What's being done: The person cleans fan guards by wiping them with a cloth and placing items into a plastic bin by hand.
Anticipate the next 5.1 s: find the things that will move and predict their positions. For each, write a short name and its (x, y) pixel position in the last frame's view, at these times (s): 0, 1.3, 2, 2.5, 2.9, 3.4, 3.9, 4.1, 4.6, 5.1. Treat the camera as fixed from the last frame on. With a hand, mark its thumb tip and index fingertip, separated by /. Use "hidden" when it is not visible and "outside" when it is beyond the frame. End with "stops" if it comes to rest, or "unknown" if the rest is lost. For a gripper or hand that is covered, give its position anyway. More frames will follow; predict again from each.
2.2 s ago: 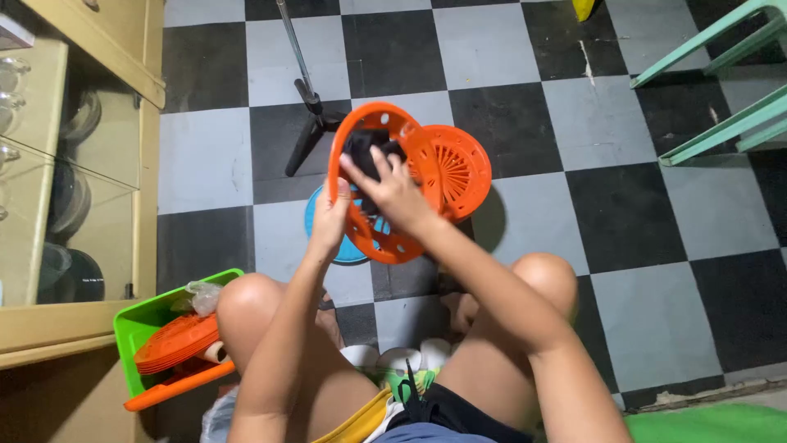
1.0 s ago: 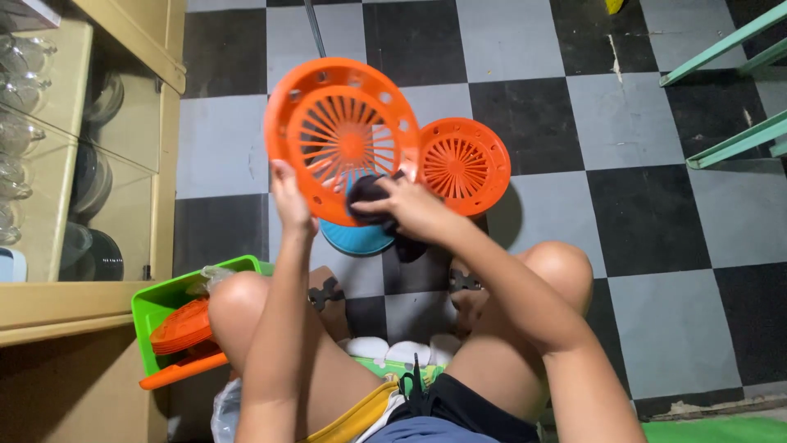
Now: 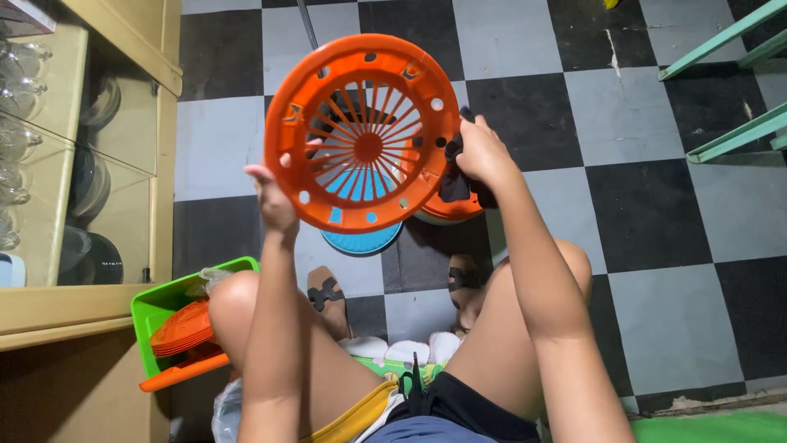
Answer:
orange slotted plastic fan guard: (364, 135) (387, 158) (394, 157) (383, 159) (381, 152) (388, 166) (384, 163) (390, 169) (403, 172) (385, 160)
black cloth: (459, 166) (422, 99) (451, 138) (387, 140) (371, 168) (412, 125) (391, 126) (432, 113) (457, 130) (387, 155)
left hand: (252, 172)/(288, 147) (358, 185)/(363, 164) (352, 219)/(376, 187) (367, 198)/(372, 176) (366, 194)/(371, 177) (373, 211)/(384, 178) (382, 203)/(383, 181) (386, 212)/(390, 184) (381, 222)/(394, 197) (373, 205)/(382, 185)
right hand: (466, 158)/(448, 119) (434, 116)/(409, 82) (456, 133)/(435, 86) (385, 152)/(374, 127) (372, 181)/(351, 158) (410, 148)/(398, 113) (382, 156)/(379, 123) (418, 119)/(417, 92) (443, 133)/(427, 103) (386, 173)/(375, 145)

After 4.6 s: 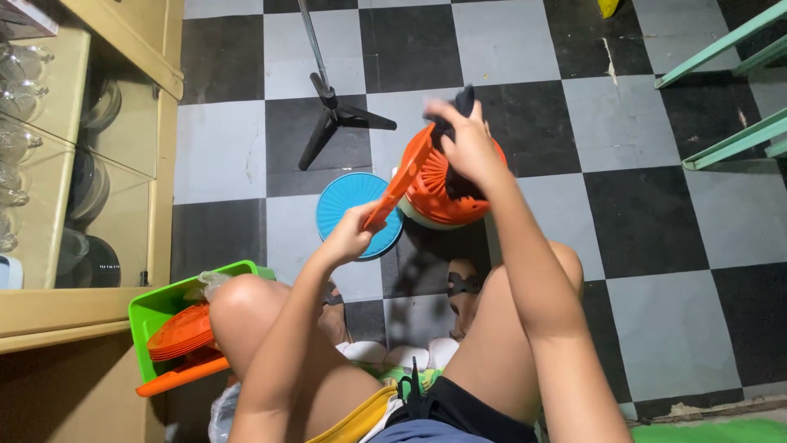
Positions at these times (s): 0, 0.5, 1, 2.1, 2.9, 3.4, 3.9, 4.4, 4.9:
orange slotted plastic fan guard: (405, 176) (387, 164) (384, 175) (399, 174) (395, 177) (401, 172) (402, 175) (389, 156) (381, 166)
black cloth: (457, 135) (388, 159) (376, 182) (442, 119) (415, 135) (451, 119) (440, 119) (376, 176) (410, 130)
left hand: (382, 225)/(396, 200) (374, 209)/(384, 189) (376, 207)/(384, 193) (387, 218)/(394, 202) (383, 222)/(388, 198) (386, 219)/(397, 196) (375, 223)/(392, 193) (371, 204)/(380, 174) (366, 207)/(380, 181)
right hand: (444, 138)/(429, 109) (388, 177)/(377, 149) (379, 196)/(364, 173) (439, 131)/(431, 106) (413, 164)/(398, 144) (454, 127)/(447, 91) (447, 139)/(433, 95) (375, 193)/(359, 173) (403, 160)/(388, 137)

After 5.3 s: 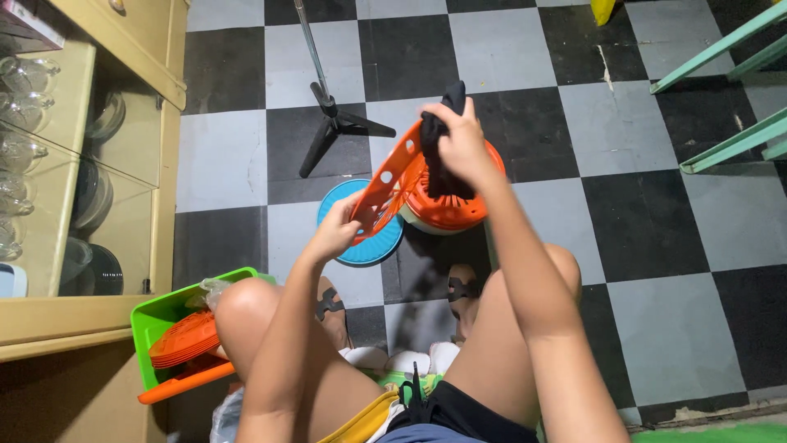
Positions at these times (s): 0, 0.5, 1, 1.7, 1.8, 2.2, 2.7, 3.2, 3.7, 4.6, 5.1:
orange slotted plastic fan guard: (391, 182) (386, 184) (380, 177) (384, 180) (393, 186) (378, 177) (419, 180) (425, 180) (434, 175) (460, 179) (460, 179)
black cloth: (443, 141) (412, 150) (386, 165) (403, 158) (434, 142) (378, 177) (515, 117) (530, 126) (534, 128) (369, 146) (335, 160)
left hand: (362, 222)/(381, 187) (371, 215)/(381, 201) (371, 206)/(381, 189) (376, 212)/(387, 190) (377, 225)/(394, 194) (371, 205)/(376, 183) (395, 230)/(424, 212) (413, 227)/(423, 213) (420, 231)/(429, 211) (214, 283)/(207, 263) (217, 327)/(218, 322)
right hand: (449, 133)/(427, 102) (424, 147)/(415, 104) (399, 180)/(383, 142) (412, 156)/(392, 121) (440, 133)/(426, 92) (386, 187)/(359, 150) (528, 105)/(532, 61) (542, 111)/(549, 67) (544, 115)/(548, 75) (368, 129)/(346, 102) (330, 144)/(306, 120)

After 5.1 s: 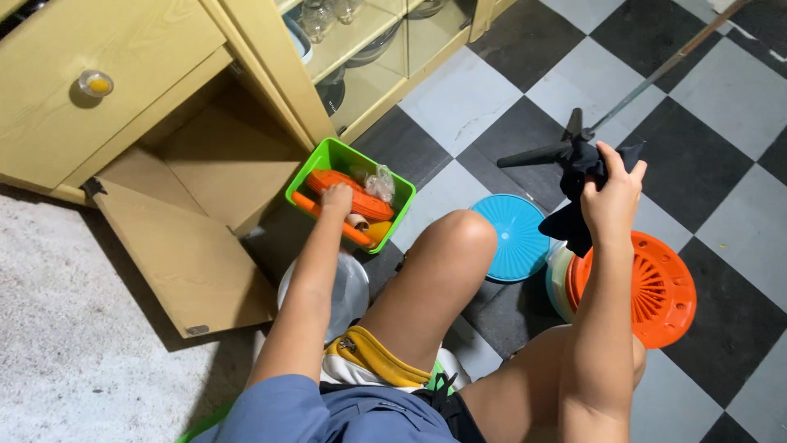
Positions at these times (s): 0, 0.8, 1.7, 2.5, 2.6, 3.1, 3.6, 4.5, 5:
orange slotted plastic fan guard: (349, 194) (353, 188) (372, 175) (699, 316) (694, 311) (661, 301) (698, 299) (664, 195) (654, 188)
black cloth: (580, 191) (580, 193) (621, 236) (718, 277) (696, 279) (744, 282) (777, 286) (654, 170) (654, 170)
left hand: (347, 195)/(349, 192) (357, 196)/(356, 198) (342, 147)/(344, 137) (600, 258)/(636, 234) (594, 273)/(635, 242) (552, 281)/(588, 257) (561, 286)/(603, 248) (541, 210)/(544, 209) (543, 210)/(548, 208)
right hand: (593, 177)/(600, 143) (594, 184)/(600, 150) (634, 226)/(666, 182) (696, 269)/(764, 255) (674, 257)/(749, 253) (730, 266)/(776, 252) (771, 286)/outside (439, 289)/(452, 294) (427, 296)/(427, 288)

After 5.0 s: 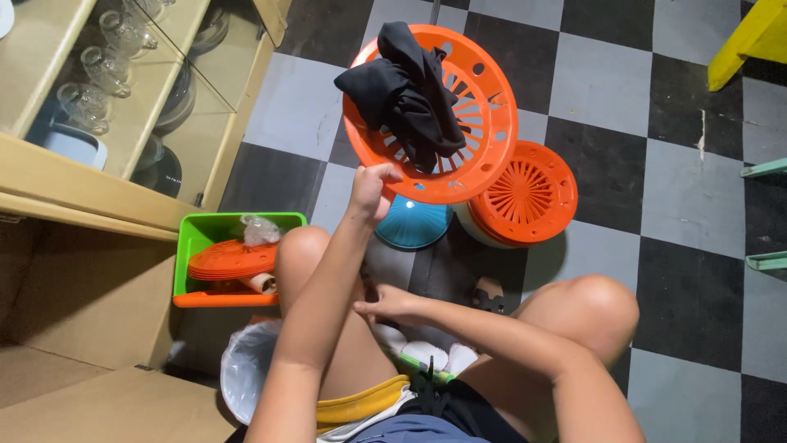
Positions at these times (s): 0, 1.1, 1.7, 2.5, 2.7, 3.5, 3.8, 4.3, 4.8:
orange slotted plastic fan guard: (430, 114) (441, 128) (477, 155) (480, 173) (484, 184) (463, 155) (487, 183) (485, 179) (476, 185)
black cloth: (406, 96) (406, 96) (451, 154) (540, 136) (538, 166) (448, 168) (542, 154) (535, 169) (529, 143)
left hand: (394, 172)/(396, 168) (404, 180)/(406, 178) (444, 209)/(437, 168) (428, 225)/(455, 162) (450, 235)/(465, 173) (427, 192)/(429, 165) (437, 215)/(446, 177) (435, 220)/(454, 168) (444, 195)/(449, 162)
right hand: (357, 307)/(356, 298) (360, 289)/(365, 291) (427, 175)/(438, 136) (521, 142)/(548, 92) (520, 152)/(537, 113) (434, 189)/(433, 153) (527, 134)/(539, 97) (538, 153)/(543, 101) (525, 129)/(577, 87)

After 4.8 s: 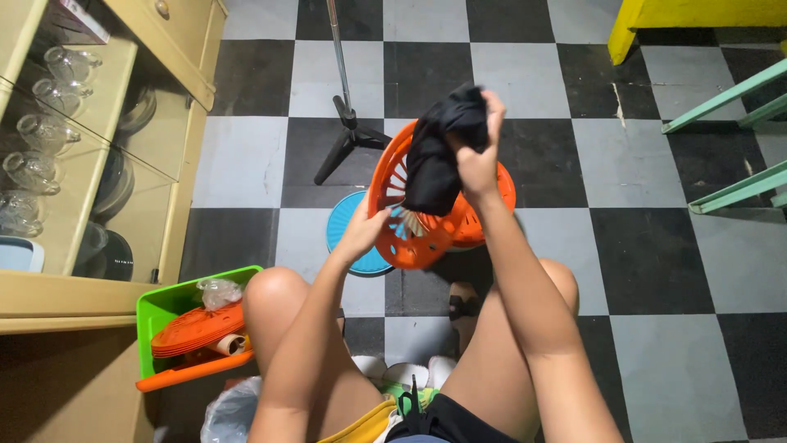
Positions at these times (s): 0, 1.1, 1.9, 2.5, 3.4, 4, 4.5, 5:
orange slotted plastic fan guard: (418, 194) (400, 175) (416, 190) (423, 194) (411, 192) (421, 185) (403, 175) (397, 185)
black cloth: (443, 148) (369, 183) (458, 139) (438, 137) (404, 208) (410, 148) (378, 174) (380, 161)
left hand: (391, 209)/(390, 178) (382, 212)/(381, 192) (394, 238)/(395, 183) (385, 232)/(386, 189) (380, 223)/(378, 190) (395, 225)/(392, 183) (378, 216)/(378, 189) (379, 216)/(376, 175)
right hand: (442, 135)/(475, 92) (375, 211)/(361, 173) (453, 146)/(461, 102) (449, 152)/(449, 112) (397, 208)/(384, 168) (393, 172)/(408, 126) (381, 194)/(368, 168) (381, 183)/(368, 162)

